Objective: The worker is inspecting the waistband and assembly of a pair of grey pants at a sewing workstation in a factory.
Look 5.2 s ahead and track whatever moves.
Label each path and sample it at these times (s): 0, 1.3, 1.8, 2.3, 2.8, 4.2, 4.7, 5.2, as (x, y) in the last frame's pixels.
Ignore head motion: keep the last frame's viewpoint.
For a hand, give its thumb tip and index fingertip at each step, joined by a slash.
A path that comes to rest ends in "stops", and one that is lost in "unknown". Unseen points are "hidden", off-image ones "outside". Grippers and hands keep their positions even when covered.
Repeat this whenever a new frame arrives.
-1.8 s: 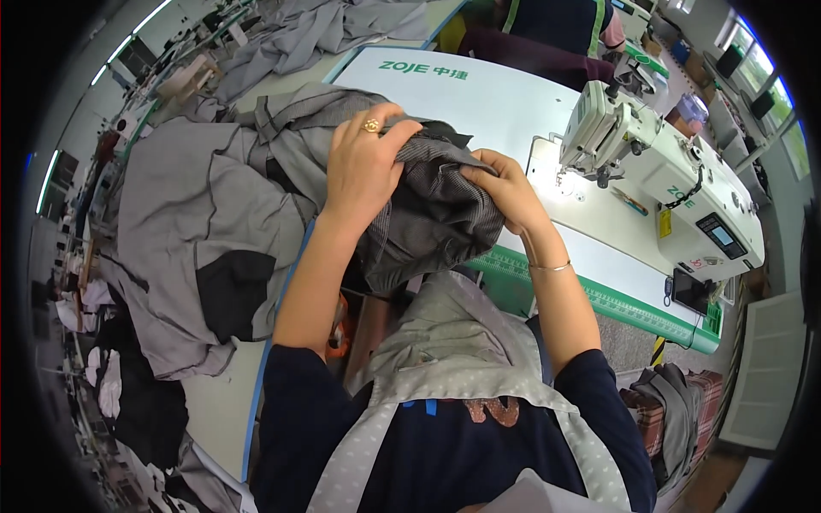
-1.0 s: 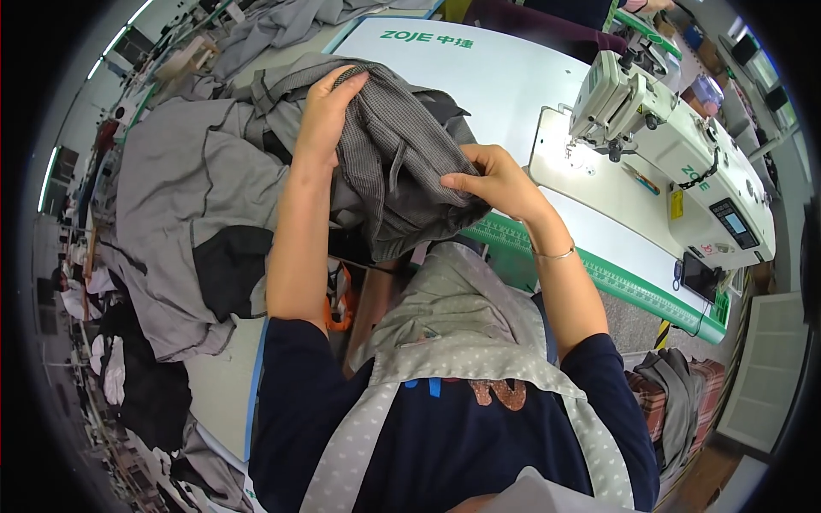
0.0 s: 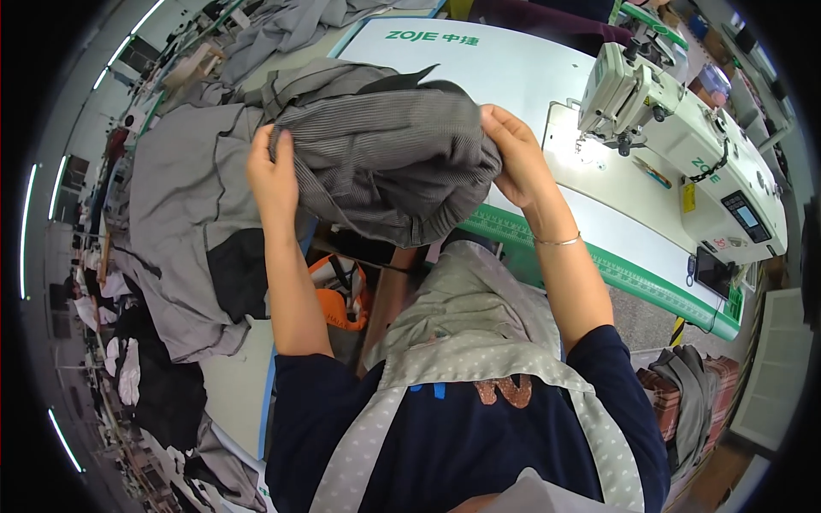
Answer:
grey pants with checked waistband and black pockets: (375, 144) (407, 148) (423, 143) (414, 159) (412, 160) (422, 168) (438, 167) (428, 164)
left hand: (285, 131)/(285, 129) (260, 223)/(260, 215) (434, 194)/(415, 153) (260, 228)/(256, 204) (304, 202)/(304, 176) (308, 227)/(308, 198) (352, 223)/(369, 204) (397, 205)/(394, 200)
right hand: (482, 115)/(469, 120) (534, 153)/(533, 138) (509, 184)/(522, 156) (584, 210)/(591, 194) (558, 202)/(566, 187) (560, 236)/(563, 211) (406, 221)/(389, 202) (411, 197)/(413, 188)

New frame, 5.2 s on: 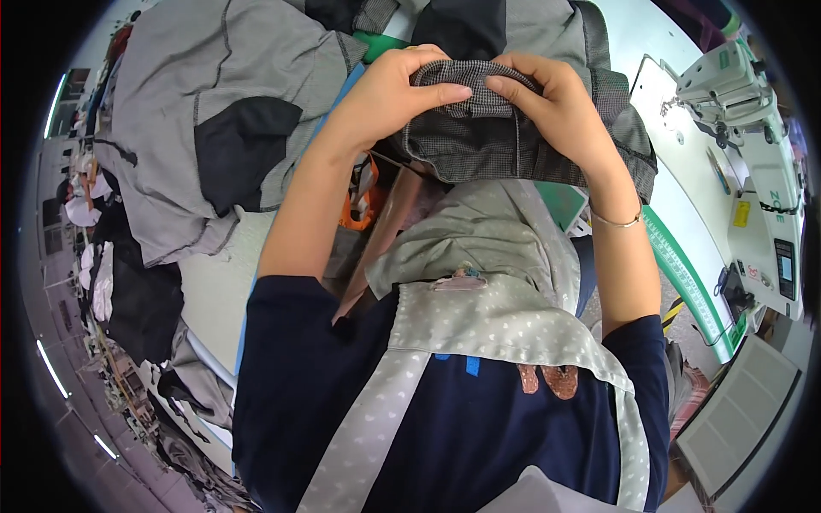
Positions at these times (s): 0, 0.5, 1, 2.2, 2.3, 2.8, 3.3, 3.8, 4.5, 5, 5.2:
grey pants with checked waistband and black pockets: (520, 58) (522, 59) (513, 46) (535, 65) (534, 60) (534, 57) (528, 55) (513, 52) (532, 40) (546, 46) (552, 47)
left hand: (466, 94)/(459, 88) (471, 106)/(462, 96) (480, 104)/(477, 87) (459, 113)/(462, 107) (463, 113)/(465, 103) (472, 114)/(462, 114) (463, 93)/(465, 92) (439, 115)/(437, 106) (443, 130)/(433, 116) (447, 147)/(441, 136) (425, 107)/(431, 92)
right hand: (490, 89)/(491, 80) (496, 105)/(498, 93) (526, 102)/(524, 84) (518, 150)/(527, 124) (502, 140)/(516, 117) (510, 99)/(510, 107) (498, 149)/(504, 124) (518, 133)/(532, 124) (490, 155)/(485, 135) (487, 145)/(494, 127) (483, 144)/(495, 121)

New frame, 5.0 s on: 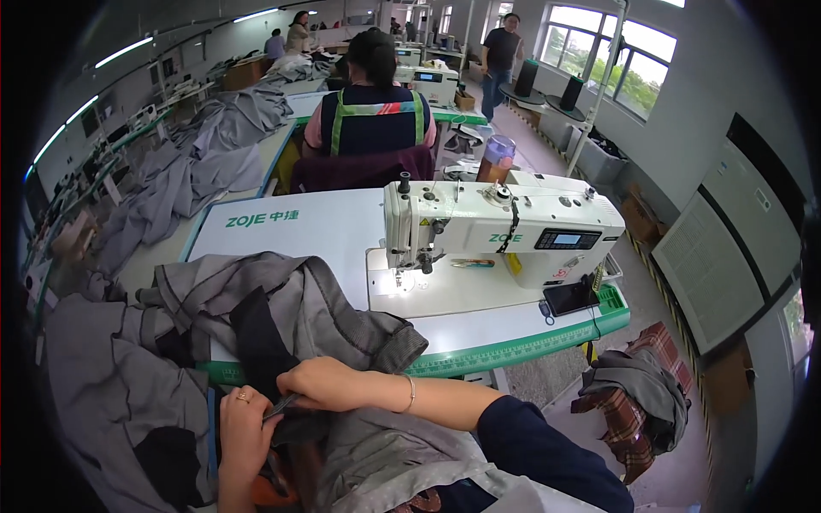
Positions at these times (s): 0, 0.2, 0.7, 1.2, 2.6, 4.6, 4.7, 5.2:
grey pants with checked waistband and black pockets: (289, 321) (290, 324) (271, 347) (278, 364) (636, 430) (650, 418) (652, 416) (649, 411)
left hand: (276, 419)/(268, 415) (249, 402)/(246, 393) (173, 362)/(169, 348) (177, 406)/(174, 393) (606, 328)/(611, 330) (568, 300)/(570, 306) (563, 303)/(566, 310) (547, 323)/(553, 330)
right hand: (297, 404)/(294, 391) (292, 407)/(289, 389) (350, 367)/(344, 355) (355, 345)/(345, 329) (665, 423)/(659, 419) (621, 402)/(614, 398) (625, 400)/(615, 399) (643, 392)/(622, 380)

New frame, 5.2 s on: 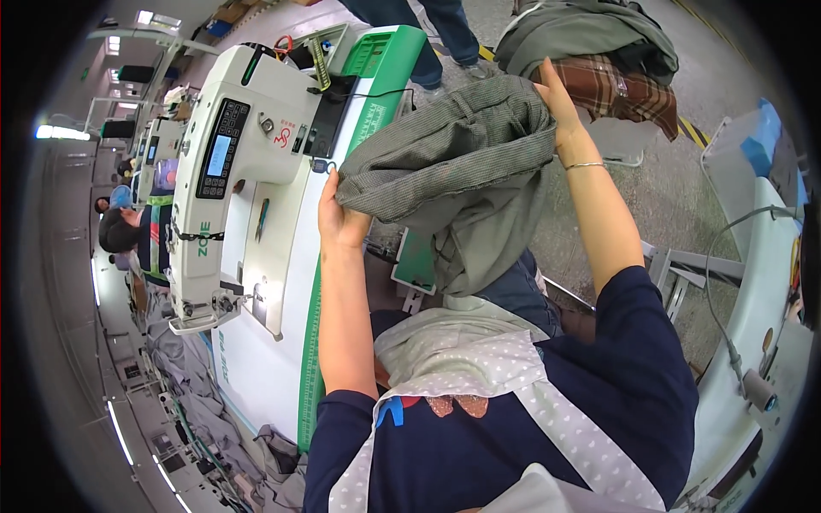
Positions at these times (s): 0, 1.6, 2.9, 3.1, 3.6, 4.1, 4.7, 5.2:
left hand: (336, 170)/(357, 157) (415, 238)/(425, 229) (426, 304)/(423, 298) (421, 307)/(420, 303) (422, 305)/(420, 303) (420, 304)/(419, 302) (421, 306)/(420, 302) (406, 323)/(408, 323)
right hand: (541, 61)/(500, 80) (522, 215)/(518, 213) (487, 261)/(481, 254) (489, 259)/(483, 253) (489, 260)/(483, 251) (489, 260)/(483, 251) (487, 261)/(483, 253) (474, 267)/(469, 261)

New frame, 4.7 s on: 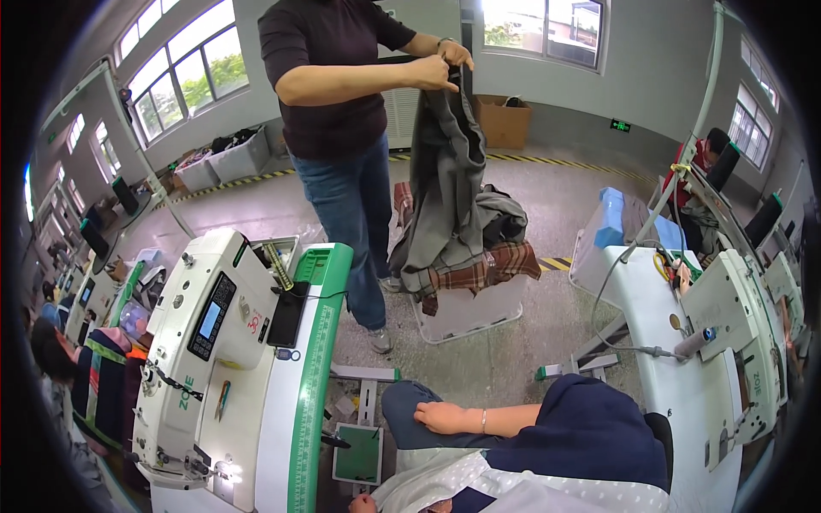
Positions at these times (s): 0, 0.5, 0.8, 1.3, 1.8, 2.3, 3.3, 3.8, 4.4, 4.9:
grey pants with checked waistband and black pockets: hidden hidden hidden hidden hidden (341, 498) (406, 358) (437, 415) (401, 406) (407, 400)
left hand: (372, 496)/(369, 494) (368, 504)/(369, 506) outside unknown
right hand: (427, 425)/(421, 420) (418, 431)/(413, 429) (397, 469)/(389, 472) (395, 481)/(390, 482) outside (375, 349)/(335, 343) (477, 193)/(471, 190) (453, 402)/(445, 393) (425, 373)/(409, 354) (427, 364)/(450, 356)

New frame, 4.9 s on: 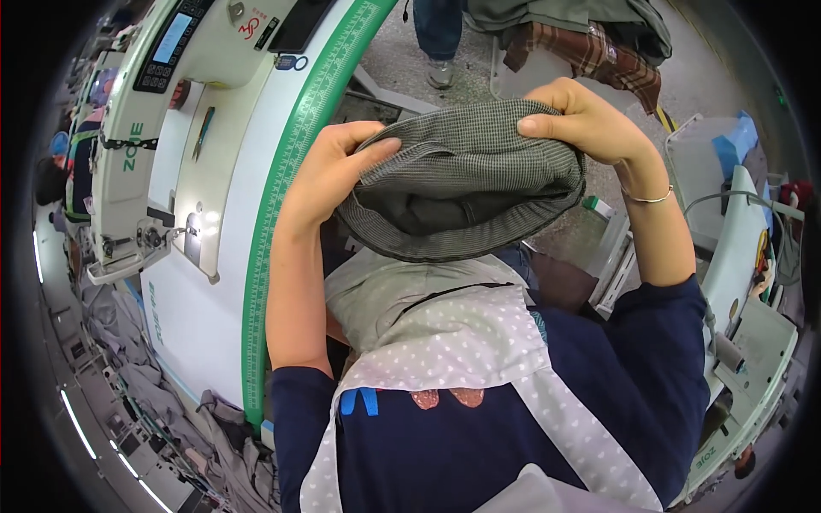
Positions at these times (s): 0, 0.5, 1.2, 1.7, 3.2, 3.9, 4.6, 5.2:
grey pants with checked waistband and black pockets: (462, 180) (466, 173) (446, 146) (462, 139) (550, 51) (416, 171) (431, 150) (562, 77)
left hand: (394, 145)/(396, 150) (384, 155)/(391, 147) (267, 197)/(282, 179) (303, 154)/(323, 147) (478, 113)/(462, 74) (354, 116)/(346, 91) (355, 115)/(357, 86) (473, 94)/(463, 44)
right hand: (518, 131)/(554, 139) (541, 135)/(538, 124) (644, 125)/(637, 106) (587, 92)/(572, 95) (682, 25)/outside (510, 286)/(495, 261) (531, 92)/(528, 72) (636, 4)/(623, 2)

